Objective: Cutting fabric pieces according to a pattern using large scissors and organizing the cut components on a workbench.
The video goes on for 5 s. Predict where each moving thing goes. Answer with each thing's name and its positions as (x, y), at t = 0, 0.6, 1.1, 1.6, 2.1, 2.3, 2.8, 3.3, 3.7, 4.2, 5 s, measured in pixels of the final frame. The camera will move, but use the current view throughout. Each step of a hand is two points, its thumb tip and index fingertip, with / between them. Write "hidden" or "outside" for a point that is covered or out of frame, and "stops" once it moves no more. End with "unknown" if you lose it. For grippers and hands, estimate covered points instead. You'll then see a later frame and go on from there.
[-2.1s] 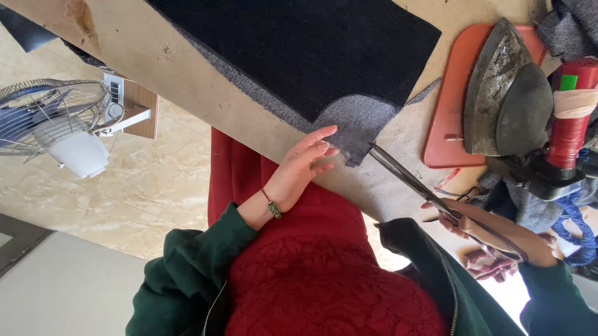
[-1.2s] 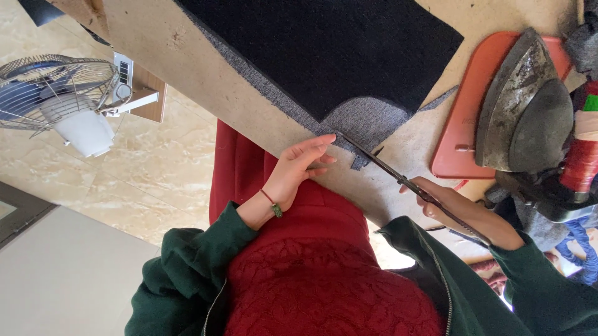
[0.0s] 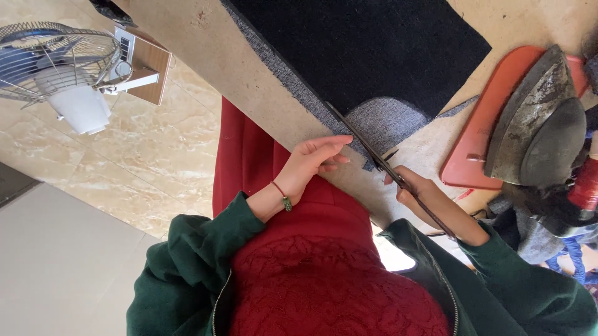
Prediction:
large metal tailor's scissors: (388, 169) (376, 154) (353, 128) (352, 131) (344, 121) (343, 122) (322, 98) (308, 81) (302, 78) (287, 59) (264, 51)
charcoal panel with gray tweed layer: (266, 56) (266, 56) (256, 49) (248, 43) (244, 32) (245, 35) (250, 32) (257, 34) (263, 40) outside outside
long thin gray fabric strip: hidden hidden hidden hidden hidden hidden hidden hidden hidden (296, 113) (268, 113)
left hand: (339, 143)/(351, 137) (338, 145)/(350, 138) (336, 147)/(348, 138) (291, 101)/(288, 76) (282, 89)/(293, 78) (282, 90)/(292, 78) (281, 89)/(291, 77) (280, 91)/(291, 77) (280, 90)/(290, 76) (275, 92)/(287, 77) (251, 65)/(240, 51)
right hand: (395, 188)/(388, 184) (378, 169)/(371, 165) (361, 145)/(358, 153) (362, 149)/(359, 155) (352, 135)/(344, 145) (349, 137)/(351, 152) (332, 109)/(336, 129) (312, 93)/(323, 117) (304, 89)/(319, 113) (286, 70)/(299, 95) (266, 58)/(282, 94)

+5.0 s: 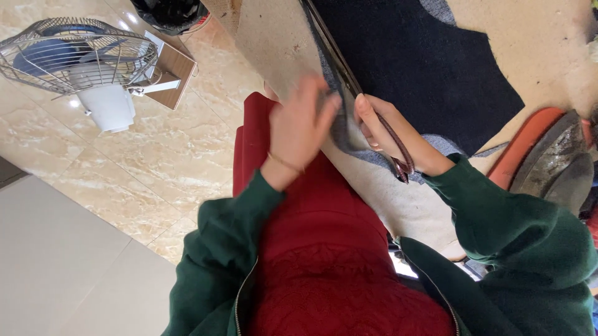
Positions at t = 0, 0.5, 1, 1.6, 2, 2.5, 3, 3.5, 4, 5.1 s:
large metal tailor's scissors: (353, 89) (343, 81) (329, 79) (308, 76) (294, 64) (285, 47) (287, 41) (298, 46) (311, 14) (296, 7)
long thin gray fabric strip: (344, 140) (330, 110) (321, 108) (317, 115) (314, 121) (311, 123) (312, 128) (299, 88) (307, 97) (303, 107)
left hand: (340, 99)/(326, 85) (292, 0)/(290, 5) (281, 2)/(281, 4) (272, 5)/(269, 2) (269, 9)/(265, 4) (267, 7)/(263, 4) (266, 8)/(263, 4) (267, 10)/(263, 5) (267, 8)/(265, 6) outside
right hand: (357, 95)/(357, 125) (347, 96)/(347, 123) (327, 93)/(328, 119) (310, 89)/(299, 118) (291, 71)/(281, 103) (287, 54)/(267, 87) (290, 47)/(268, 86) (303, 51)/(286, 89) (313, 16)/(300, 68) (303, 18)/(284, 56)

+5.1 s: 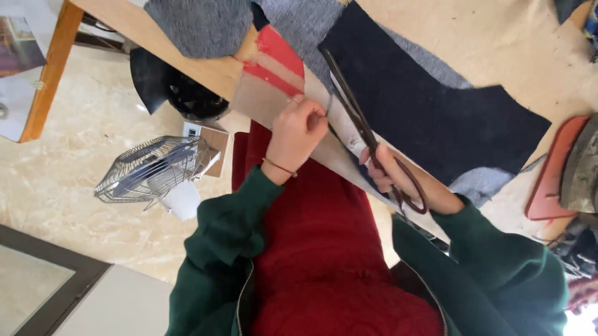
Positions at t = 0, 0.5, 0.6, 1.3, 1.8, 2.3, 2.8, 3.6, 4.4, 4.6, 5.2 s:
large metal tailor's scissors: (366, 133) (321, 142) (301, 129) (282, 90) (287, 87) (286, 83) (295, 74) (397, 251) (436, 238) (418, 229) (425, 220)
long thin gray fabric strip: (363, 171) (378, 181) stops
left hand: (323, 119)/(322, 115) (307, 63)/(301, 50) (314, 79)/(303, 55) (300, 50)/(296, 49) (297, 46)/(292, 49) (295, 48)/(290, 50) (295, 49)/(290, 51) (401, 180)/(416, 177) (443, 190)/(459, 181) (447, 189)/(459, 182) (457, 186)/(461, 184)
right hand: (378, 144)/(363, 164) (327, 152)/(301, 164) (305, 143)/(282, 149) (284, 102)/(256, 100) (290, 101)/(255, 97) (293, 91)/(256, 95) (301, 78)/(265, 94) (404, 269)/(375, 245) (441, 258)/(411, 249) (421, 248)/(393, 240) (427, 240)/(396, 228)

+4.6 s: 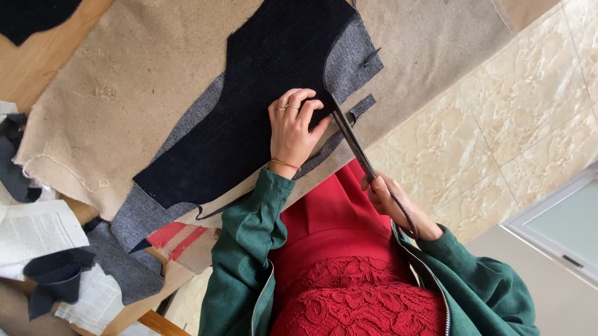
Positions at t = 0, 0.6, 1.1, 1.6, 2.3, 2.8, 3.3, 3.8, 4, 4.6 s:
large metal tailor's scissors: (363, 161) (351, 156) (347, 160) (337, 158) (321, 150) (317, 145) (307, 140) (307, 144) (306, 144) (303, 138)
black fabric pattern piece: (254, 103) (254, 103) (254, 103) (250, 104) (243, 84) (274, 112) (278, 116) (279, 120) stops
left hand: (329, 116)/(320, 109) (323, 113)/(319, 111) (322, 111)/(317, 111) (317, 108)/(311, 107) (318, 57)/(317, 53) (318, 54)/(318, 53) (315, 51)/(316, 54) (325, 61)/(318, 57) (327, 108)/(305, 74) (316, 98)/(304, 90)
right hand: (378, 174)/(363, 191) (365, 172)/(347, 188) (354, 174)/(344, 192) (343, 170)/(330, 188) (321, 159)/(311, 179) (316, 158)/(300, 176) (302, 149)/(287, 165) (305, 150)/(289, 170) (304, 149)/(287, 169) (299, 145)/(282, 163)

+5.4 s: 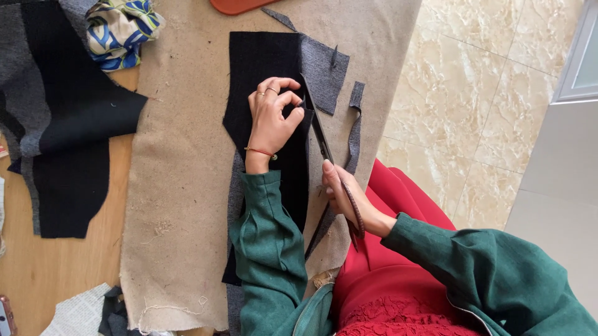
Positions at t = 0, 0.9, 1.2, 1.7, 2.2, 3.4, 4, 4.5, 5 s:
large metal tailor's scissors: (326, 153) (303, 143) (298, 140) (293, 128) (293, 119) (308, 114) (384, 102) (367, 7) outside
black fabric pattern piece: (288, 159) (281, 161) (281, 161) (284, 157) (283, 157) (285, 154) (252, 149) (257, 171) (263, 209)
left hand: (302, 111)/(298, 113) (291, 108)/(290, 110) (289, 106)/(290, 109) (287, 105)/(289, 108) (288, 104)/(290, 106) (293, 94)/(291, 102) (310, 107)/(297, 82) (242, 74)/(217, 72) (312, 178)/(310, 172)
right hand: (326, 160)/(324, 185) (297, 149)/(296, 174) (295, 149)/(291, 174) (287, 132)/(281, 158) (285, 124)/(275, 143) (308, 113)/(284, 116) (389, 130)/(383, 127) (377, 34)/(381, 0) (363, 12)/outside

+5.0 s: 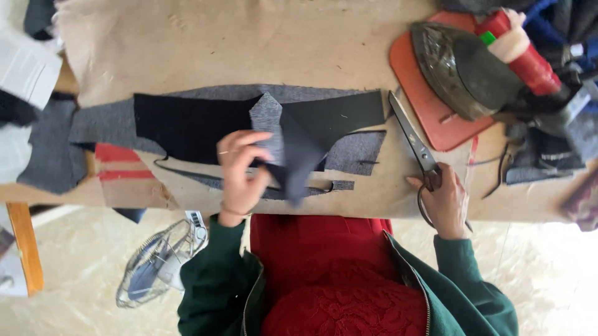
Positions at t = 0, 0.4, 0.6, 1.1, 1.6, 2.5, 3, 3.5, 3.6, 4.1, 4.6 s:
large metal tailor's scissors: (423, 157) (419, 149) (420, 144) (424, 146) (424, 151) (367, 104) (360, 118) (363, 138) (380, 146) (403, 185) (390, 179)
black fabric pattern piece: (224, 126) (160, 85) (169, 64) outside outside (239, 2) (239, 2) (239, 2) (239, 2) hidden hidden
charcoal panel with gray tweed layer: (313, 121) (313, 121) (313, 121) (313, 121) (313, 121) (249, 136) (240, 133) (237, 115) (256, 133) (240, 124) (240, 124)
left hand: (264, 165)/(269, 162) (97, 91)/(92, 93) (92, 107)/(84, 105) (131, 27)/(115, 9) (262, 8)/outside (156, 117)/(136, 116) (147, 107)/(136, 95) (202, 67)/(157, 36) (254, 107)/(224, 75) (332, 170)/(333, 168) (332, 172)/(333, 171)
right hand: (407, 178)/(436, 167) (410, 177)/(434, 160) (411, 176)/(435, 156) (415, 181)/(441, 160) (414, 183)/(437, 163) (370, 128)/(384, 109) (367, 145)/(369, 132) (364, 163)/(369, 148) (382, 174)/(386, 163) (441, 208)/(409, 201) (411, 196)/(387, 182)

